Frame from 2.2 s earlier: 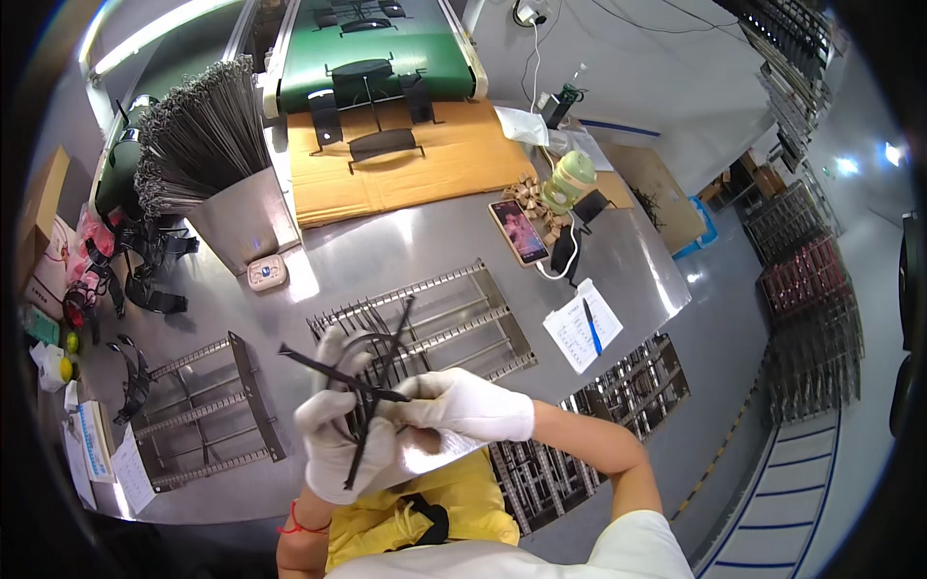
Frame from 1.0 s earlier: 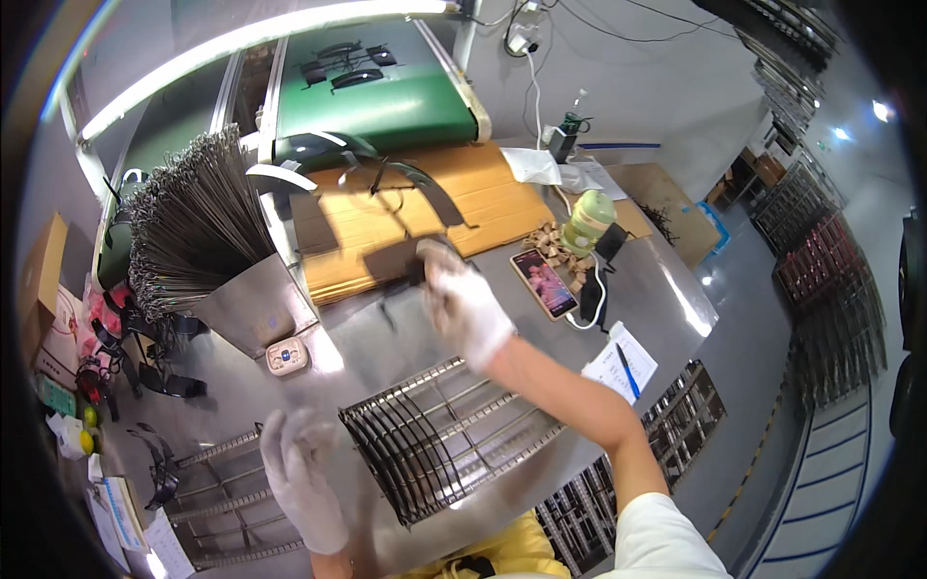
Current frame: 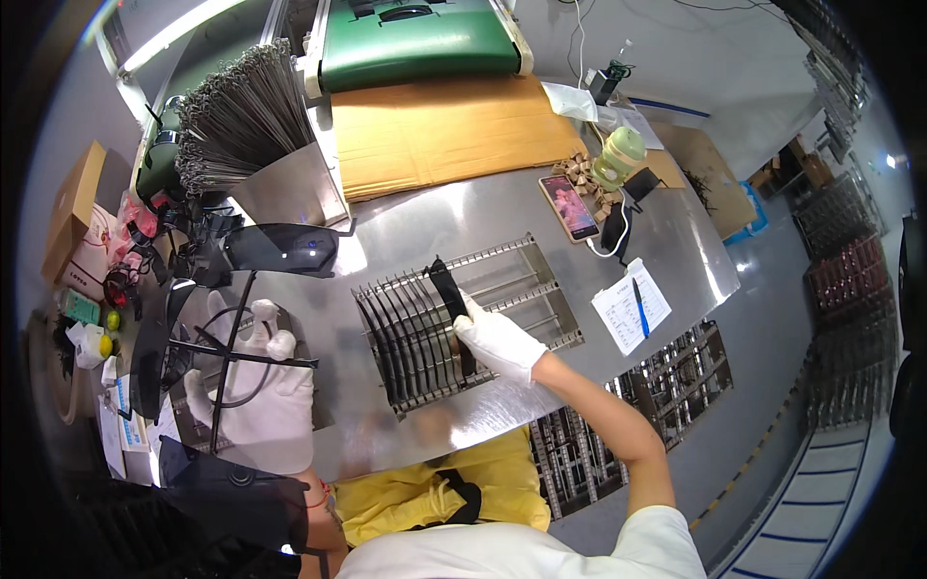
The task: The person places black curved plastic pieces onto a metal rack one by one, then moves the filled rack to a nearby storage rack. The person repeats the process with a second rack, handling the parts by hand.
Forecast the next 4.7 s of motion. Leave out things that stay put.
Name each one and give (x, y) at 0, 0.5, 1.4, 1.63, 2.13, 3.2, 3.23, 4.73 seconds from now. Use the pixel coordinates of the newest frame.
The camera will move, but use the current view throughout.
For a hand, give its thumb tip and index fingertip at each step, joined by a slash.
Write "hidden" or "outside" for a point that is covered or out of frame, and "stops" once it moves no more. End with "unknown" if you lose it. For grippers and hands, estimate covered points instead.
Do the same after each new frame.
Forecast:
black cross-shaped lens holder: (229, 355) (251, 357) (232, 395) (248, 400) (351, 426) (175, 385) (189, 390) (386, 399)
dark shallow-curved lens: (453, 304) (445, 326) stops
dark shallow-curved lens: (280, 249) (315, 255) (454, 299) (458, 315) hidden hidden hidden (462, 315)
dark shallow-curved lens: (154, 347) (151, 305) (218, 300) (240, 307) (351, 340) hidden hidden (474, 307)
dark shallow-curved lens: (232, 492) (222, 510) (169, 466) (176, 454) (239, 410) (320, 424) (347, 396) hidden
left hand: (191, 379)/(219, 290) (199, 362)/(247, 289) (188, 379)/(250, 327) (201, 379)/(254, 338) (316, 381)/(396, 395) (198, 366)/(167, 327) (215, 367)/(173, 334) (397, 453)/(341, 413)
right hand: (457, 326)/(453, 289) (397, 321)/(398, 225) (465, 331)/(462, 296) (464, 336)/(465, 316) (420, 330)/(358, 310) (415, 338)/(429, 283) (405, 352)/(412, 289) (465, 339)/(454, 298)

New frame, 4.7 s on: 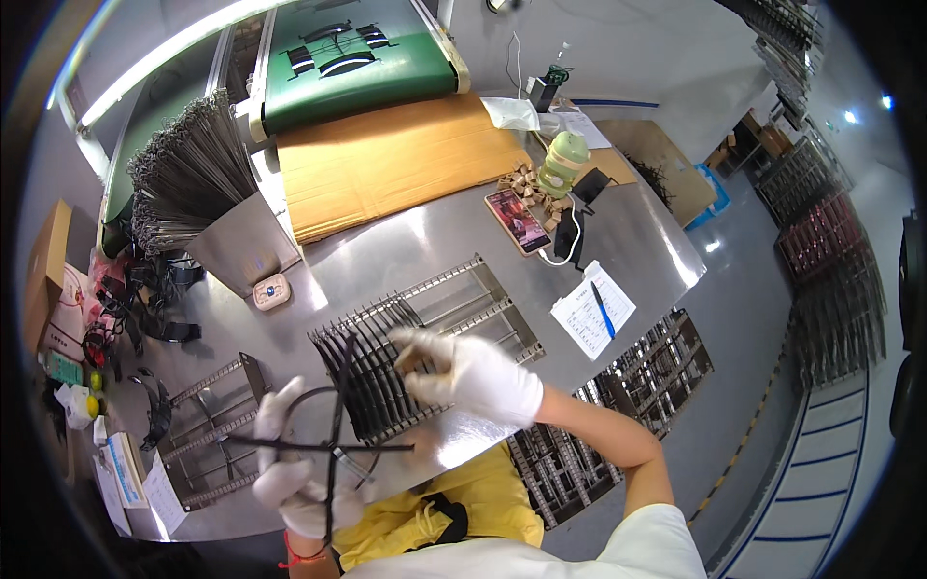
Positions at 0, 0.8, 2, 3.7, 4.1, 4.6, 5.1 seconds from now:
slotted metal rack: (217, 431) (217, 431) (228, 471) (253, 465) stops
black wraparound visor lens: hidden hidden (187, 328) (206, 421) (202, 438) (201, 437) (187, 440)
black wraparound visor lens: hidden hidden (145, 319) (136, 535) (132, 536) (133, 530) (153, 510)
black looped lens holder: hidden hidden (163, 327) (181, 571) (179, 573) (176, 572) (188, 554)
left hand: (361, 493)/(301, 462) (467, 474)/(457, 453) (303, 486)/(288, 481) outside/(189, 560) (181, 578)/(190, 564) (178, 573)/(190, 561) (186, 574)/(198, 558)
right hand: (417, 373)/(402, 334) (284, 452)/(236, 355) (175, 331)/(176, 343) (192, 410)/(210, 411) (196, 419)/(210, 415) (189, 415)/(205, 417) (150, 459)/(176, 470)

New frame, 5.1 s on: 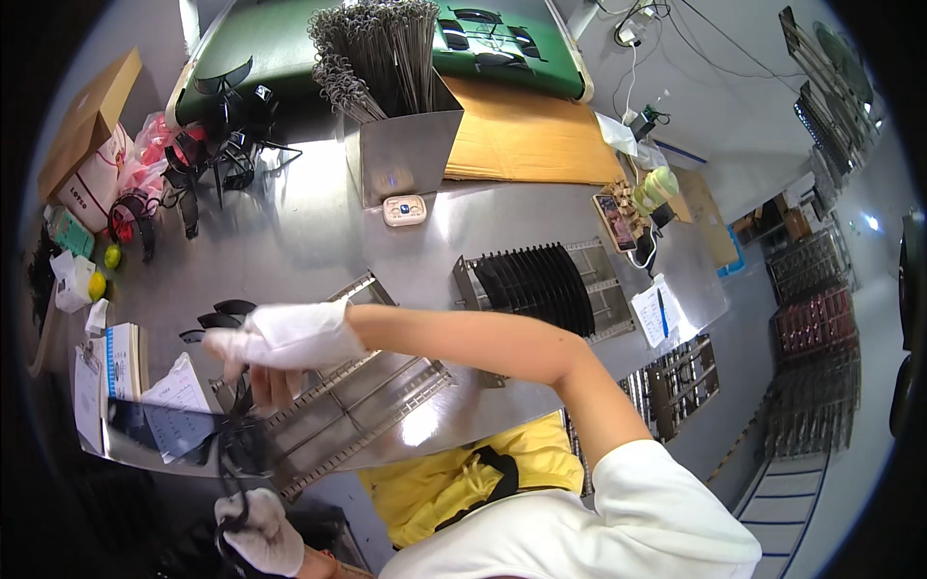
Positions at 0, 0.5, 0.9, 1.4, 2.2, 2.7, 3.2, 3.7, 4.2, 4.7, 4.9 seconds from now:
black wraparound visor lens: (196, 431) (295, 302) (284, 315) (277, 313) (291, 322) stops
black looped lens holder: (235, 499) (207, 525) (248, 567) hidden hidden hidden hidden hidden hidden hidden hidden
black looped lens holder: (246, 155) (246, 155) (246, 155) (246, 155) (270, 144) (276, 190) (288, 177) (345, 234) (242, 343) (306, 339) (314, 301)
black wraparound visor lens: hidden hidden hidden hidden hidden (280, 219) (283, 203) (380, 328) (337, 441) (361, 300) (354, 258)
black wraparound visor lens: hidden hidden hidden hidden hidden (239, 177) (236, 173) (247, 250) (157, 381) (163, 414) (165, 422)
black looped lens holder: hidden hidden hidden hidden (217, 171) (213, 230) (161, 229) (122, 317) (112, 325) (94, 342) (94, 342)
black wraparound visor lens: hidden hidden hidden hidden hidden (180, 198) (184, 191) (158, 229) (136, 270) (118, 313) (118, 313)
left hand: (228, 530)/(247, 505) (218, 527)/(211, 507) (251, 550)/(229, 529) unknown
right hand: (224, 357)/(248, 379) (308, 289)/(316, 293) (300, 299)/(309, 296) (289, 303)/(303, 308) (249, 167)/(279, 131) (298, 185)/(304, 178) (328, 214)/(328, 201) (399, 284)/(365, 263) (323, 389)/(292, 372) (349, 279)/(351, 296) (339, 242)/(345, 255)

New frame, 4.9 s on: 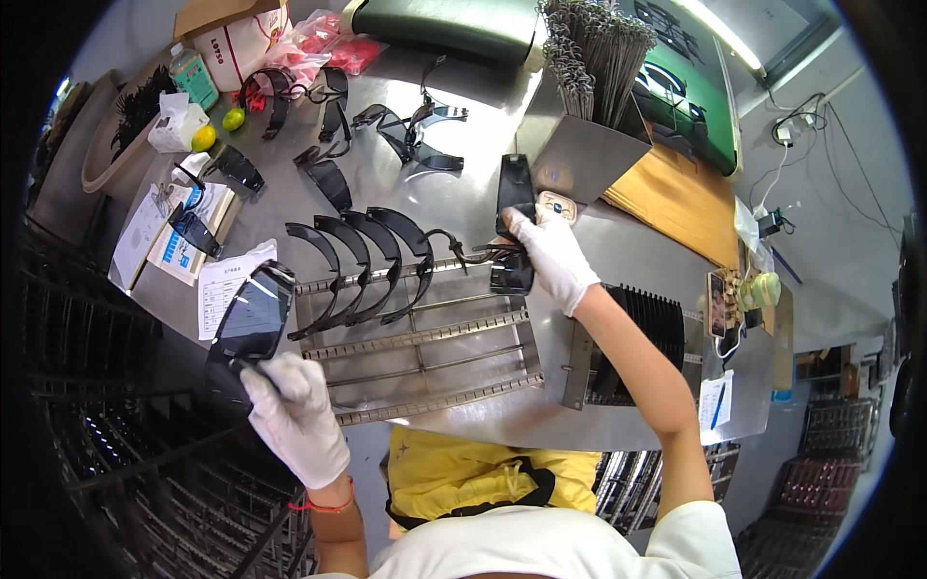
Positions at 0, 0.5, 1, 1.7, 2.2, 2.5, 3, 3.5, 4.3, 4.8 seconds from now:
black looped lens holder: (456, 253) (428, 301) (397, 404) (441, 430) (316, 458) (348, 449) (392, 429) (213, 451) hidden hidden
black wraparound visor lens: (513, 232) (517, 285) (463, 489) (519, 442) (465, 247) (452, 248) (453, 260) stops
black wraparound visor lens: (271, 310) (241, 318) (298, 337) (424, 327) (294, 387) (325, 402) (536, 238) (486, 227) (491, 254) (491, 254)
black looped lens holder: (196, 181) (196, 181) (196, 181) (196, 181) (196, 181) (196, 181) (196, 181) (179, 161) (162, 138) (296, 291)
black wraparound visor lens: (236, 169) (236, 169) (236, 169) (236, 169) (236, 169) (236, 169) (236, 169) (236, 169) (212, 142) (235, 207)
black wraparound visor lens: hidden hidden hidden hidden hidden hidden hidden hidden (413, 161) (555, 223)
left hand: (241, 378)/(285, 393) (277, 339)/(301, 331) (317, 366)/(337, 361) (434, 352)/(438, 368) (271, 420)/(287, 403) (312, 416)/(298, 392) (387, 382)/(401, 369) (150, 356)/(141, 351) (140, 159)/(148, 150) (304, 305)/(306, 281)
right hand: (504, 211)/(500, 225) (503, 250)/(496, 265) (470, 446)/(452, 417) (511, 497)/(502, 491) (455, 227)/(465, 230) (440, 224)/(460, 234) (510, 224)/(511, 220) (478, 225)/(491, 221) (473, 215)/(465, 185) (566, 190)/(547, 210)

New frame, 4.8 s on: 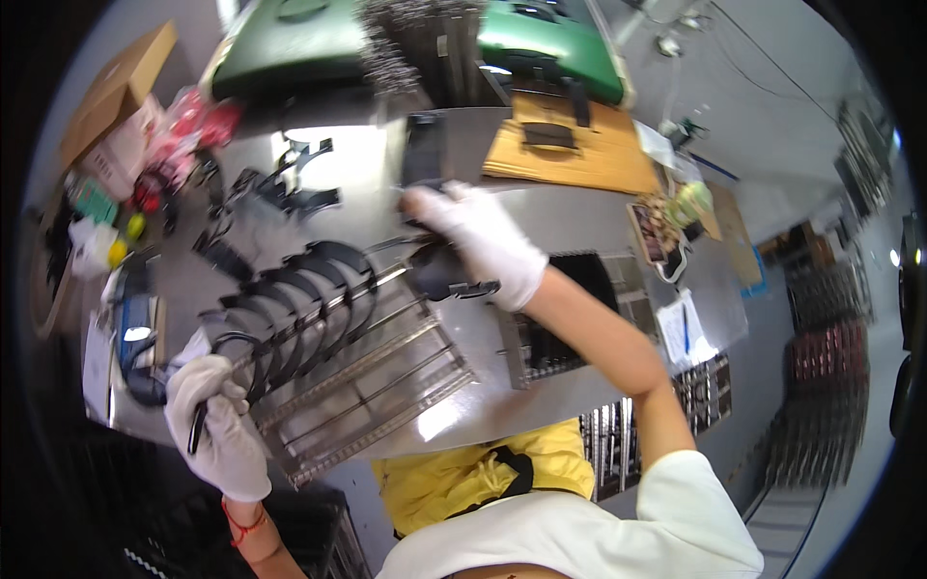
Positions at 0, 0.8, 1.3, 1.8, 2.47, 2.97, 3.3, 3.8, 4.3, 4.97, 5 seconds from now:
black looped lens holder: (217, 379) (258, 453) (196, 562) hidden hidden hidden hidden hidden hidden hidden hidden
black wraparound visor lens: (138, 333) (346, 411) (344, 464) (320, 463) (318, 478) stops
black wraparound visor lens: (429, 224) (374, 265) (388, 270) stops
black wraparound visor lens: (223, 256) (223, 256) (223, 256) (223, 256) (223, 256) (241, 312) (258, 353) (395, 403) (371, 440) (360, 447) (359, 447)
black wraparound visor lens: (209, 181) (209, 181) (209, 181) (209, 181) (211, 168) (148, 254) (105, 354) (115, 405) (152, 456) (168, 462) (167, 461)
black looped lens holder: (217, 220) (217, 220) (217, 220) (217, 220) (228, 191) (198, 288) (186, 408) (155, 474) (199, 530) (208, 547) (207, 546)
left hand: (213, 394)/(210, 372) (190, 435)/(220, 453) (218, 558)/(209, 550) unknown
right hand: (407, 195)/(401, 220) (336, 301)/(291, 229) (328, 445)/(329, 427) (305, 440)/(313, 412) (364, 403)/(359, 380) (307, 368)/(291, 383) (257, 375)/(269, 404) (375, 398)/(364, 371) (356, 438)/(351, 417) (340, 431)/(352, 424) (339, 430)/(351, 424)

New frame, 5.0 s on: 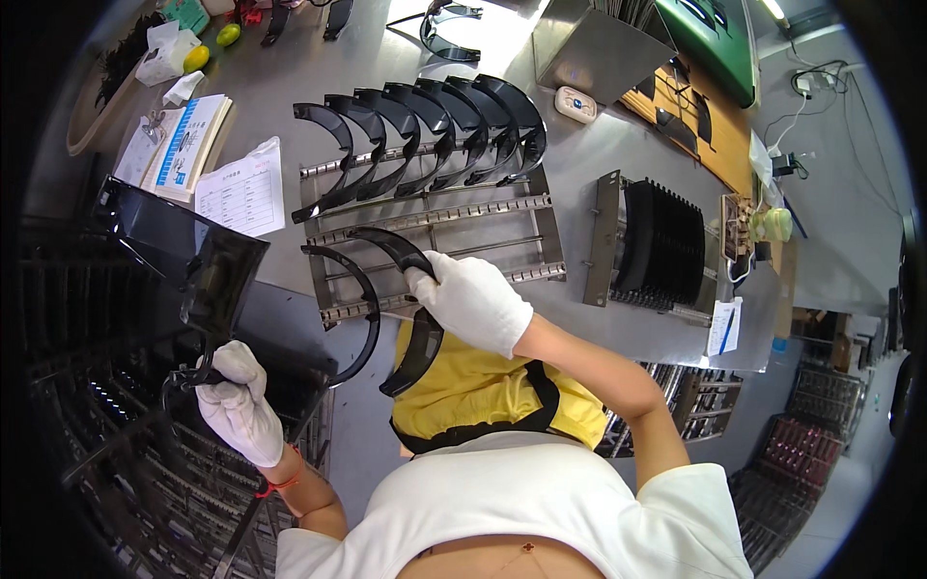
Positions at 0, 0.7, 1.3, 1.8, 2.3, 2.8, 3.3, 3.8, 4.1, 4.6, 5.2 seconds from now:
black wraparound visor lens: (188, 253) (459, 305) (432, 304) (435, 303) (439, 301) stops
black looped lens holder: (196, 379) (341, 315) hidden hidden hidden hidden hidden hidden hidden hidden hidden
black wraparound visor lens: (450, 51) (450, 51) (450, 51) (450, 51) (404, 48) (505, 275) (468, 290) (468, 302) stops
black wraparound visor lens: (453, 10) (453, 10) (453, 10) (453, 10) outside (201, 152) (211, 259) (411, 281) (512, 285) (504, 290) (498, 304)
black looped lens holder: (426, 26) (426, 26) (426, 26) (382, 19) (353, 21) (232, 252) (265, 356) (334, 388) (405, 340) hidden hidden
left hand: (218, 385)/(246, 387) (325, 316)/(332, 360) unknown
right hand: (412, 276)/(421, 276) (442, 244)/(447, 234) (408, 261)/(423, 253) (431, 276)/(426, 257) (491, 113)/(442, 105) (519, 244)/(527, 208) (476, 267)/(475, 263) (491, 244)/(514, 230) (513, 260)/(508, 232) (501, 261)/(512, 259) (527, 273)/(527, 265)

